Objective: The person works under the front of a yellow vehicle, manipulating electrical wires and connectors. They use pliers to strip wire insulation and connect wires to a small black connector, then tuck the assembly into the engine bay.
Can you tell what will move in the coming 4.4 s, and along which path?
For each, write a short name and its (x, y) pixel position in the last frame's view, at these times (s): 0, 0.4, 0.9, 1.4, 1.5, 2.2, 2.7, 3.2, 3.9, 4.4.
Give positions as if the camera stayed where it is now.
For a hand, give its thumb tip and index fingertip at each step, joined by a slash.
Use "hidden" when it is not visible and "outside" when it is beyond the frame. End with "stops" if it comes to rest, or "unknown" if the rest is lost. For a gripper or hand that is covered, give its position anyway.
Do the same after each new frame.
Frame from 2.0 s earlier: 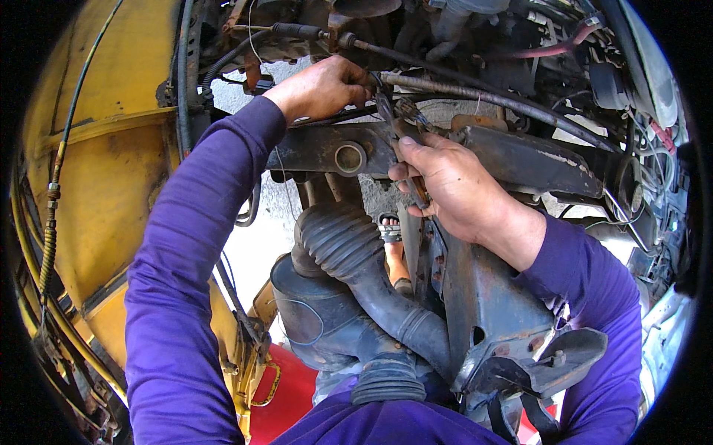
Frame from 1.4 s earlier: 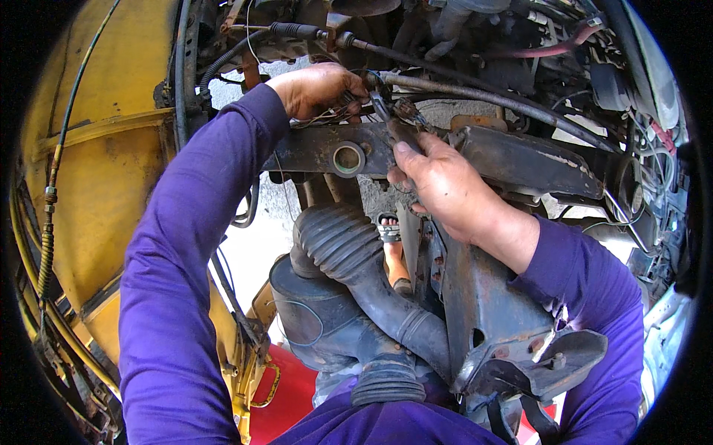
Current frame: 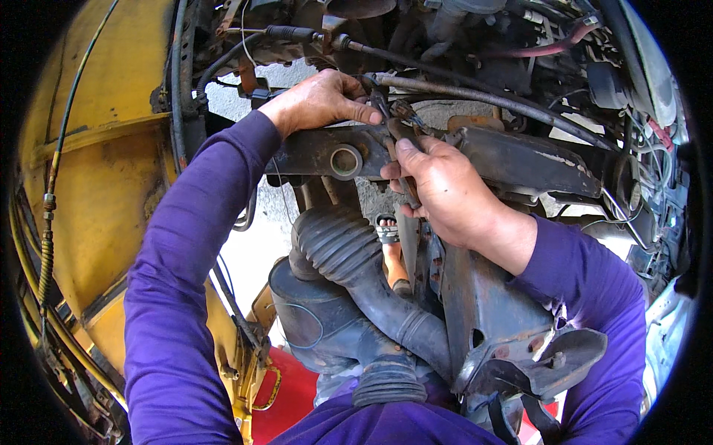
left hand: (382, 122)/(360, 111) (380, 119)/(361, 109) (384, 117)/(356, 106) (377, 113)/(358, 103) (369, 102)/(362, 95) (349, 100)/(357, 96) (365, 89)/(366, 98) (354, 97)/(357, 98) (340, 103)/(351, 107) (382, 102)/(368, 98)

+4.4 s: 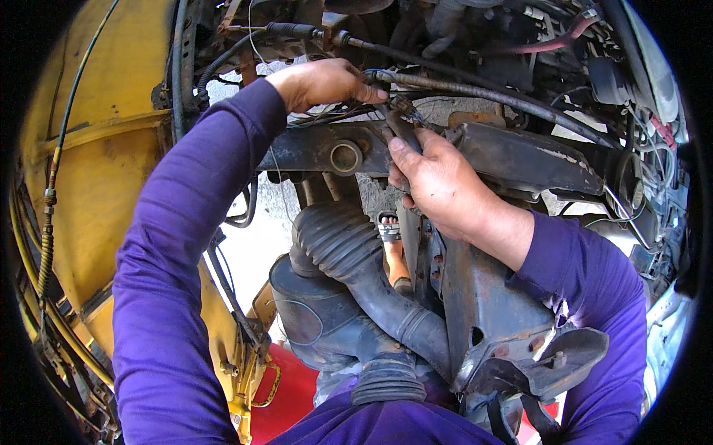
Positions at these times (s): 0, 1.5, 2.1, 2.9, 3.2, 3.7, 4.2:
dark-handled pliers: (399, 129) (398, 133) (391, 140) (440, 78) stops
wire bundle with small black connector: (321, 107) (315, 99) (312, 104) (327, 106) (328, 108) (317, 90) (318, 89)
left hand: (382, 99)/(368, 95) (383, 113)/(356, 102) (360, 100)/(360, 85) (374, 100)/(371, 92) (367, 102)/(367, 91) (365, 96)/(364, 86) (358, 101)/(361, 89)
right hand: (391, 142)/(391, 153) (397, 139)/(387, 151) (415, 143)/(400, 161) (487, 104)/(482, 81) (481, 105)/(473, 76) (477, 103)/(469, 75) (474, 99)/(468, 73)

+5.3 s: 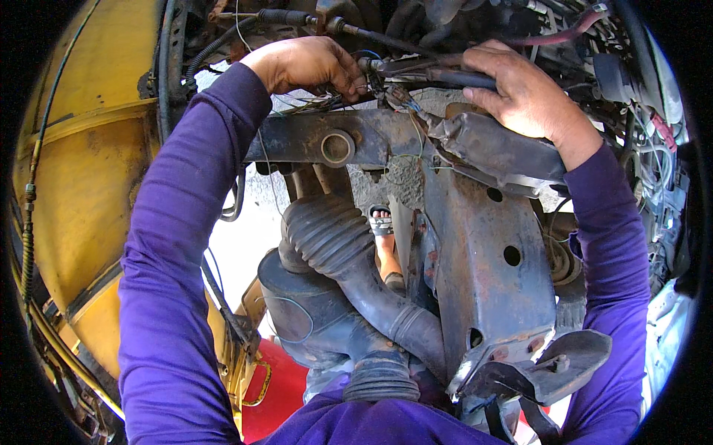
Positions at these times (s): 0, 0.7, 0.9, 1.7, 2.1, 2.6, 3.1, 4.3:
dark-handled pliers: (432, 70) (428, 71) (433, 69) (439, 54) (431, 73) (429, 72) (426, 74) (425, 67)
wire bundle with small black connector: (319, 98) (317, 99) (326, 99) (328, 96) (328, 95) (330, 95) (311, 80) (309, 76)
left hand: (354, 95)/(360, 91) (368, 88)/(368, 87) (373, 86)/(373, 85) (366, 79)/(366, 75) (369, 80)/(371, 82) (368, 80)/(371, 81) (351, 71)/(349, 49) (370, 80)/(358, 67)
right hand: (472, 90)/(466, 61) (472, 94)/(462, 67) (476, 96)/(469, 72) (489, 83)/(471, 57) (479, 93)/(456, 64) (472, 87)/(454, 63) (456, 88)/(456, 73) (450, 82)/(446, 59)

